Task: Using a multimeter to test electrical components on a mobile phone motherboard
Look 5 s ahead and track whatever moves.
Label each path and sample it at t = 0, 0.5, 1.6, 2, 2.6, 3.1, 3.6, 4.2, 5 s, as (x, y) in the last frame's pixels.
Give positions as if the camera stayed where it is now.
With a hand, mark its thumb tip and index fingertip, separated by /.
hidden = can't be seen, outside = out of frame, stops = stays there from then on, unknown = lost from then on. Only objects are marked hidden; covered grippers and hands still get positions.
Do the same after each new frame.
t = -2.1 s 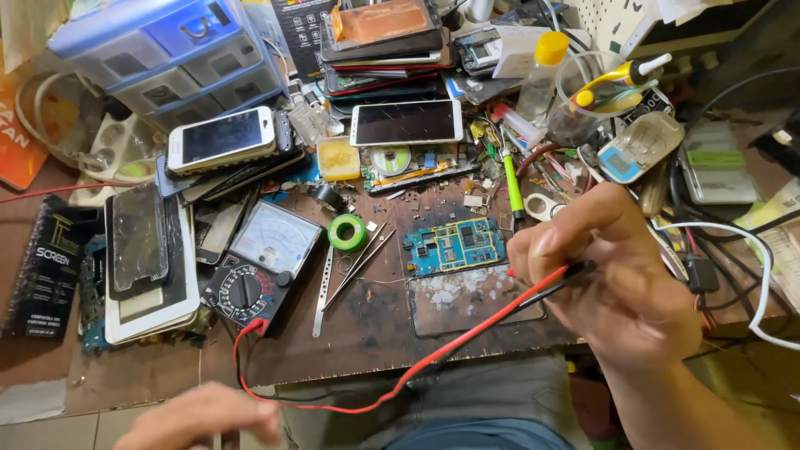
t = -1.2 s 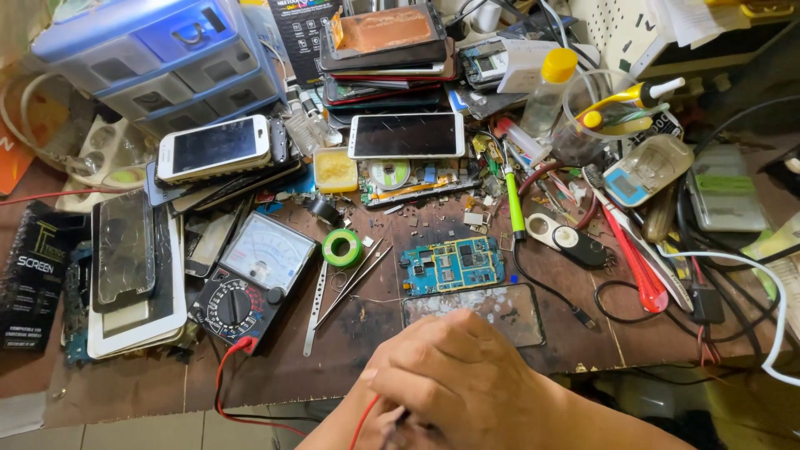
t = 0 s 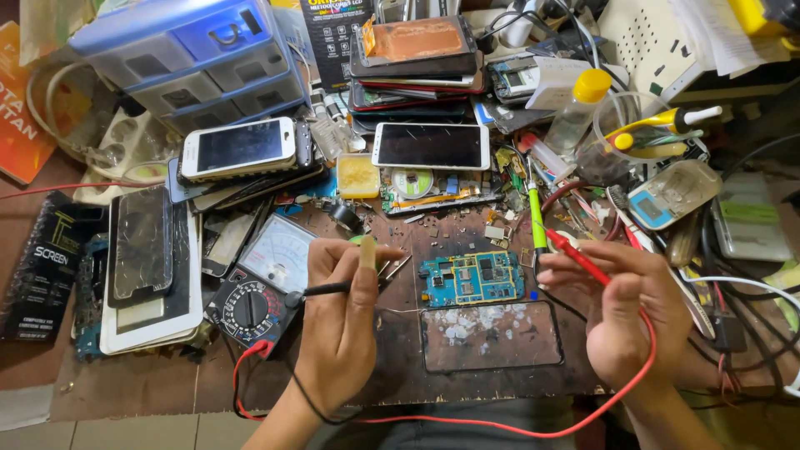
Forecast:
red multimeter probe: (578, 257) (525, 284) (525, 284) (515, 277) stops
black multimeter probe: (338, 288) (399, 277) (419, 297) stops
left hand: (360, 264)/(404, 259) (410, 279)/(413, 276) (438, 294)/(439, 289) (438, 291)/(437, 289) stops
right hand: (618, 287)/(597, 256) (499, 281)/(492, 265) (503, 274)/(493, 269) (496, 269)/(483, 263) stops

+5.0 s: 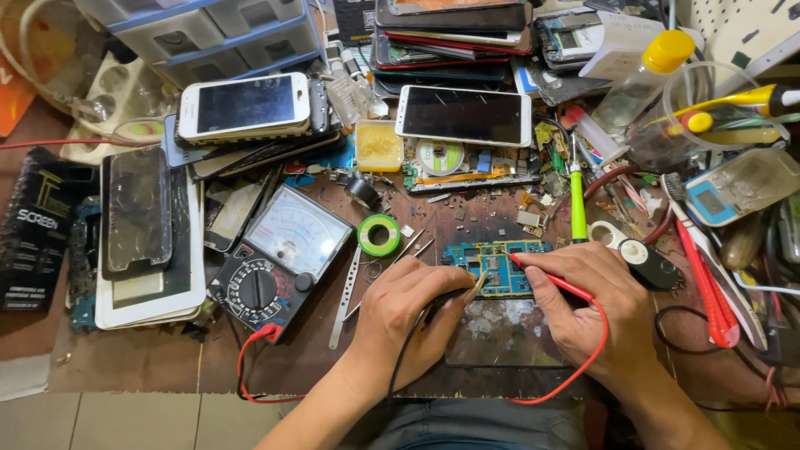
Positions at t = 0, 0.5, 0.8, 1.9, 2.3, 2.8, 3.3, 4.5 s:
red multimeter probe: (552, 279) (552, 278) (554, 277) (555, 277) (553, 277) (552, 277) (552, 279) (594, 302)
right hand: (530, 268)/(518, 259) (530, 267)/(517, 258) (533, 266)/(521, 256) (533, 266)/(520, 254) (532, 266)/(521, 254) (531, 268)/(519, 257) (531, 269)/(516, 259) (574, 290)/(554, 277)

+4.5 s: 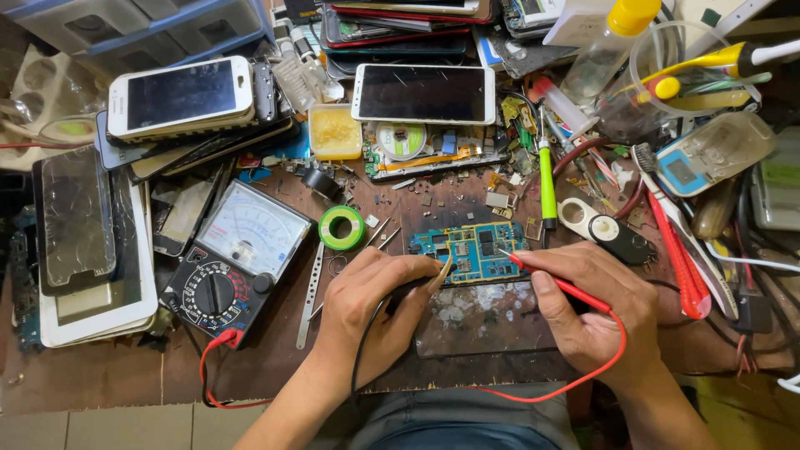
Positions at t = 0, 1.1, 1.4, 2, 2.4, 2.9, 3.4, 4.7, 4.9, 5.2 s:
red multimeter probe: (559, 284) (557, 297) (556, 296) (549, 272) (532, 290) (531, 295) (509, 301) stops
black multimeter probe: (414, 284) (382, 287) (383, 286) (400, 277) (414, 270) (419, 268) (415, 263) stops
left hand: (433, 278)/(436, 276) (402, 281)/(395, 288) (402, 281)/(398, 287) (427, 274)/(422, 268) (443, 267)/(436, 262) (441, 263)/(436, 260) stops
right hand: (538, 272)/(518, 260) (534, 277)/(518, 276) (534, 279)/(519, 276) (522, 266)/(513, 259) (505, 278)/(500, 277) (502, 280)/(497, 285) (484, 297)/(472, 290) stops

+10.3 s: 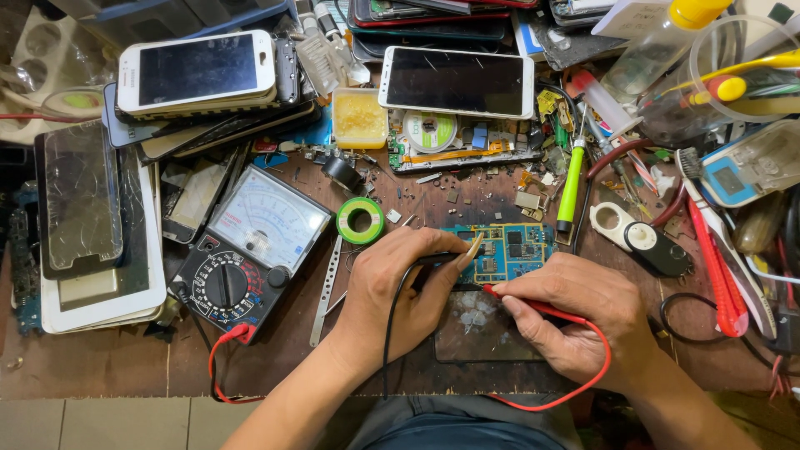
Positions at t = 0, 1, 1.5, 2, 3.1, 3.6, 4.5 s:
red multimeter probe: (535, 304) (532, 305) (532, 305) (534, 304) (537, 303) (536, 303) (578, 270)
black multimeter probe: (439, 256) (438, 257) (438, 258) (441, 258) (439, 258) (438, 258) (399, 281)
right hand: (511, 301)/(494, 291) (506, 302)/(489, 290) (506, 303)/(490, 291) (509, 302)/(496, 294) (510, 299)/(496, 290) (510, 299)/(494, 289) (552, 257)/(539, 247)

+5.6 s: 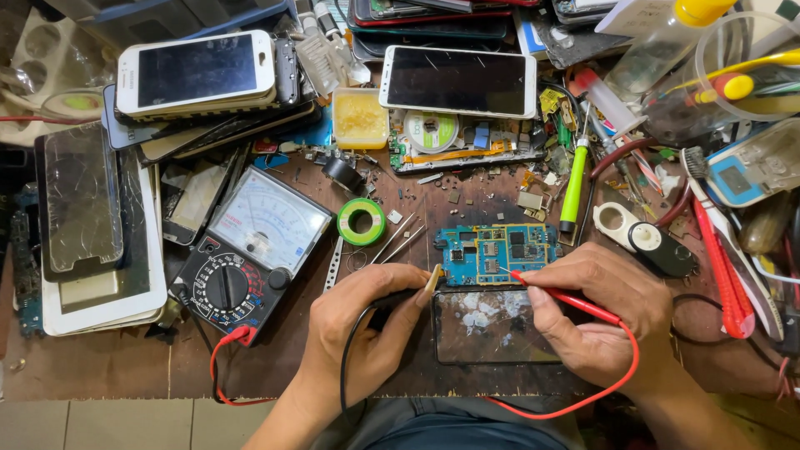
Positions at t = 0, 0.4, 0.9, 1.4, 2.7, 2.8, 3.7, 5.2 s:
red multimeter probe: (568, 297) (565, 299) (561, 299) (559, 298) (526, 307) (526, 307) (529, 307) (555, 314)
right hand: (535, 280)/(526, 281) (531, 283)/(524, 281) (529, 284)/(519, 281) (527, 284)/(517, 281) (504, 306)/(484, 290) (503, 306)/(485, 289) (503, 304)/(490, 290) (522, 298)/(514, 295)

